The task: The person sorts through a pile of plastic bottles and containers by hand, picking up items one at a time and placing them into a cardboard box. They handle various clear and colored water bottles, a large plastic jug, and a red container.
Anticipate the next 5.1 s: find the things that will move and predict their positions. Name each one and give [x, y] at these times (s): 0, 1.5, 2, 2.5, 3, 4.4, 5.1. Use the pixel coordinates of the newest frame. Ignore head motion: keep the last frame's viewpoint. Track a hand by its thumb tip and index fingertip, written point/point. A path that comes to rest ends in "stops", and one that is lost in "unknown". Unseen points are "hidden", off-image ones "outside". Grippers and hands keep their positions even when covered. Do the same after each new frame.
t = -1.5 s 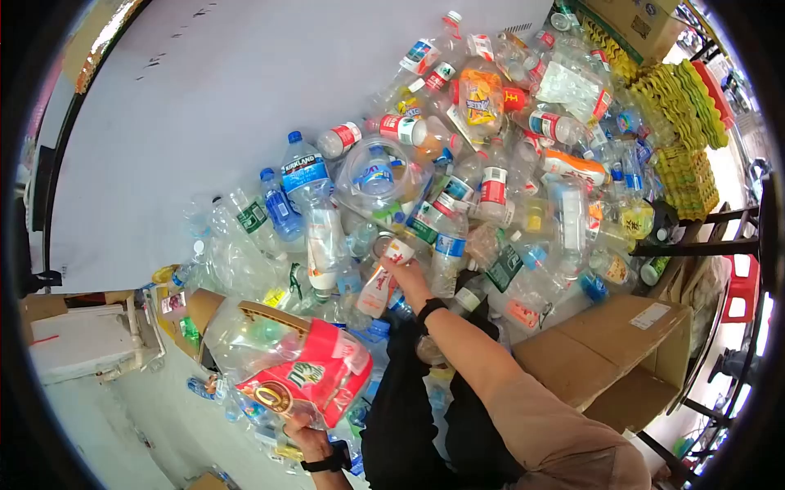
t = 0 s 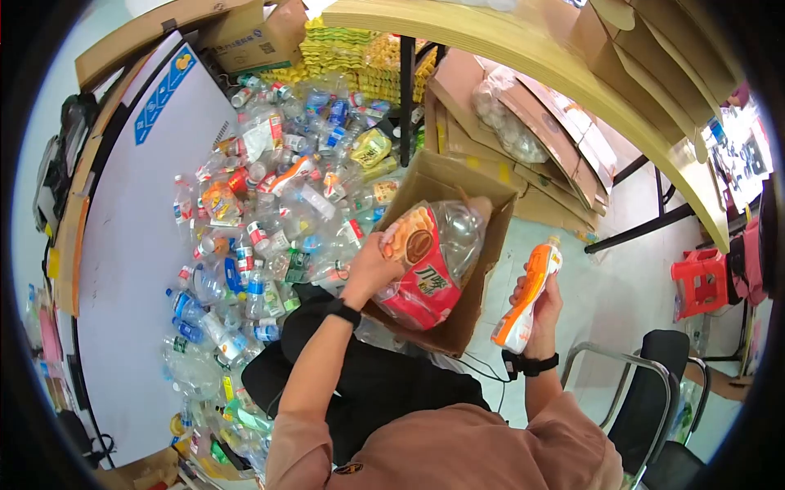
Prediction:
large clear oil jug with red label: [429, 261] [329, 234] [442, 251] [432, 238] [421, 264] [412, 289] [397, 284]
left hand: [399, 267]/[386, 241] [280, 277]/[267, 244] [409, 262]/[387, 227] [437, 245]/[435, 232] [403, 244]/[407, 241] [302, 222]/[307, 202] [188, 344]/[187, 336]
right hand: [555, 274]/[532, 266] [398, 266]/[399, 269] [471, 268]/[481, 239] [428, 288]/[451, 241] [448, 260]/[446, 253] [428, 265]/[433, 257] [177, 362]/[170, 358]

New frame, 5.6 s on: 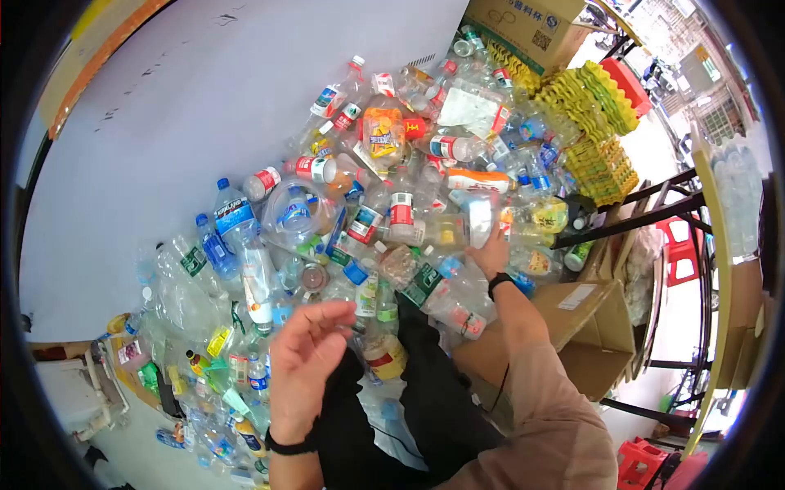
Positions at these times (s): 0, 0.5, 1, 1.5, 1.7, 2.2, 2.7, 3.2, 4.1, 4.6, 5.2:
large clear bottle with pink floral label: [481, 220] [498, 217] [478, 280] [541, 465] [548, 431] [601, 370] [549, 336] hidden hidden hidden hidden
clear bottle with red label and red cap: [401, 209] [401, 209] [401, 209] [401, 209] [401, 209] [401, 209] [401, 209] [401, 209] [401, 209] [400, 204] [325, 261]
left hand: [342, 336]/[343, 307] [412, 337]/[402, 307] [456, 394]/[433, 342] outside/[550, 479] [552, 478]/[542, 448] [596, 424]/[601, 413] [538, 320]/[537, 312] [480, 292]/[480, 283] [346, 372]/[346, 349] [354, 279]/[348, 267] [343, 262]/[324, 252]
right hand: [466, 250]/[499, 223] [506, 233]/[506, 226] [515, 312]/[505, 285] [582, 435]/[534, 455] [594, 447]/[555, 432] [615, 387]/[604, 375] [551, 335]/[549, 335] [538, 332]/[535, 329] [327, 390]/[314, 381] [392, 213]/[409, 206] [381, 227]/[387, 224]

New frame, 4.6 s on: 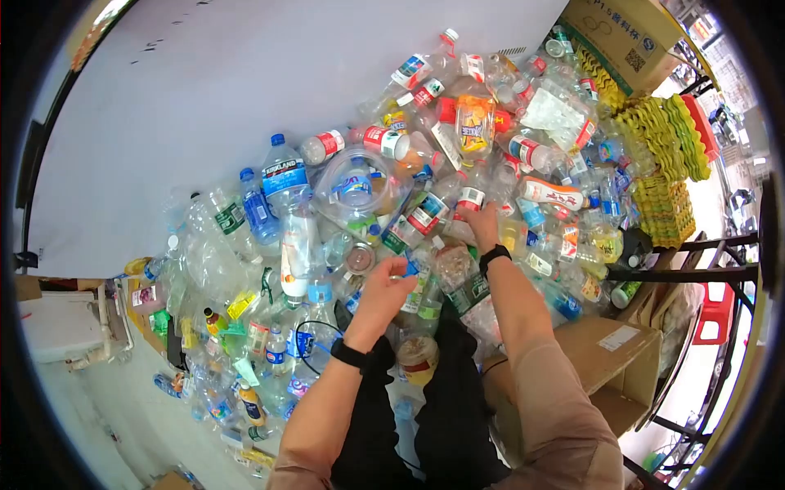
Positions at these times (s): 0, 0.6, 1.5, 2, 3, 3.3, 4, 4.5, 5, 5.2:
clear bottle with red label and red cap: [470, 200] [386, 250] [554, 431] [564, 418] [514, 339] [509, 342] [629, 423] [546, 399] [547, 406] [547, 406]
water bottle with red, white and teal label: [427, 213] [430, 218] [617, 417] [571, 385] [572, 381] [591, 362] stops
left hand: [414, 278]/[408, 262] [406, 256]/[386, 240] [573, 454]/[570, 396] [568, 464]/[578, 409] [528, 380]/[532, 327] [522, 384]/[525, 330] [610, 434]/[635, 410] [614, 430]/[627, 407] [495, 403]/[508, 369] [323, 429]/[335, 385]
right hand: [461, 208]/[479, 204] [449, 221]/[453, 219] [641, 420]/[638, 406] [595, 380]/[589, 383] [586, 393]/[579, 390] [603, 376]/[596, 374] [622, 429]/[620, 408] [560, 389]/[563, 383] [590, 401]/[588, 393] [653, 452]/[655, 434]

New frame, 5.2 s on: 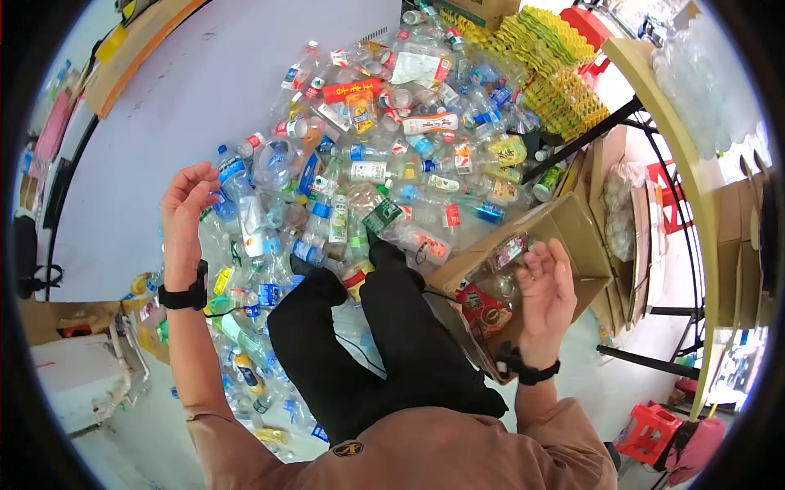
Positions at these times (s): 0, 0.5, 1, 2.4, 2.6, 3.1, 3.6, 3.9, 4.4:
Wahaha water bottle with white cap: hidden hidden [402, 213] [352, 206] [329, 209] [339, 210] [361, 213] [388, 293] [490, 306]
clear bottle with bright red label: [450, 216] [450, 216] [450, 216] [450, 216] [438, 216] [439, 203] [434, 235] [466, 325] [525, 316]
left hand: [213, 188]/[218, 172] [239, 281]/[240, 270] [321, 204]/[323, 196] [358, 190]/[358, 183] [336, 195]/[340, 191] [337, 192]/[343, 192] [330, 210]/[387, 199] [386, 326]/[420, 292] [527, 324]/[528, 313]
right hand: [554, 262]/[546, 243] [300, 157]/[302, 149] [424, 208]/[423, 188] [383, 188]/[377, 183] [428, 205]/[432, 202] [432, 208]/[443, 197] [429, 248]/[437, 221] [477, 339]/[477, 317] [524, 319]/[535, 296]

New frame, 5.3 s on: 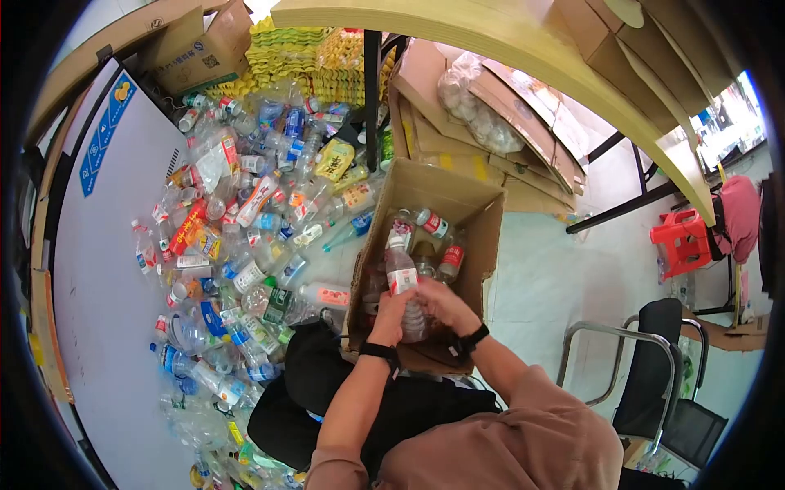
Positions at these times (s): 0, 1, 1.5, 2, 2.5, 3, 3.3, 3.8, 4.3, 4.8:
Wahaha water bottle with white cap: [404, 284] hidden hidden hidden hidden hidden hidden [429, 244] stops
white bottle with peach label: [326, 295] [326, 295] [338, 307] [202, 291] [169, 353] [166, 356] [181, 327] [281, 388] [331, 361] [345, 329]
orange and white drink bottle: [256, 201] [256, 201] [256, 201] [256, 201] [255, 202] [255, 204] [252, 263] [473, 357] [436, 296] [410, 304]
left hand: [410, 288]/[413, 286] [182, 358]/[185, 345] [180, 378]/[181, 364] [195, 338]/[193, 328] [171, 372]/[176, 356] [167, 379]/[170, 360] [178, 347]/[182, 326] [278, 409]/[272, 375] [331, 375]/[325, 349] [351, 346]/[343, 328]
right hand: [423, 280]/[412, 273] [275, 292]/[270, 280] [332, 305]/[332, 290] [219, 296]/[214, 283] [250, 198]/[260, 200] [249, 201]/[249, 203] [248, 283]/[228, 264] [483, 347]/[461, 357] [437, 293]/[428, 292] [399, 306]/[403, 305]

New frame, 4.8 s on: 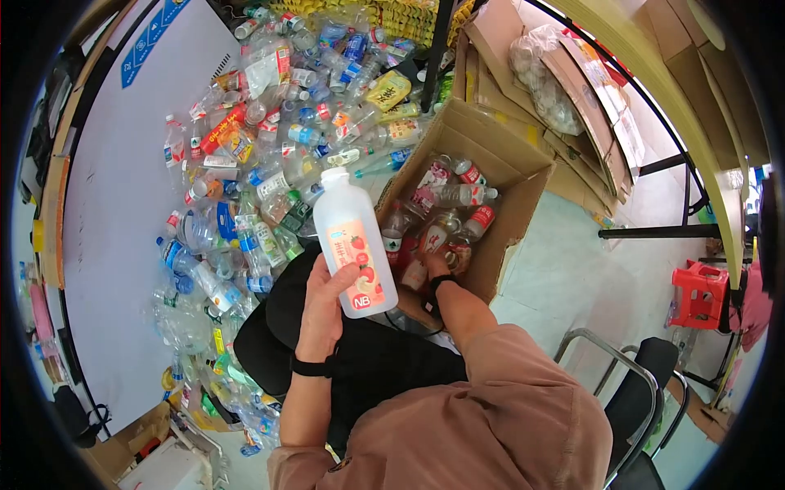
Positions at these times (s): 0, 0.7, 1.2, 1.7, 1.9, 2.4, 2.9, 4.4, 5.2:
white bottle with peach label: [353, 245] [434, 240] [454, 257] hidden hidden hidden hidden hidden hidden
clear ribbed bottle with white and red label: hidden hidden hidden hidden hidden [338, 132] [293, 154] [217, 241] [310, 311]
clear bottle with orange label: [338, 119] [338, 119] [338, 119] [338, 119] [338, 119] [338, 119] [338, 119] [346, 220] [448, 236]
left hand: [355, 265]/[353, 246] [444, 271]/[412, 236] [348, 256]/[342, 222] [203, 217]/[205, 202] [186, 241]/[187, 231] [166, 269]/[164, 254] [213, 239]/[204, 227] [201, 244]/[205, 227] [308, 324]/[300, 292]
right hand: [416, 250]/[420, 251] [438, 239]/[440, 217] [449, 261]/[460, 256] [270, 208]/[273, 181] [180, 219]/[174, 204] [351, 132]/[344, 115] [301, 160]/[304, 153] [359, 242]/[348, 207] [448, 234]/[448, 235]

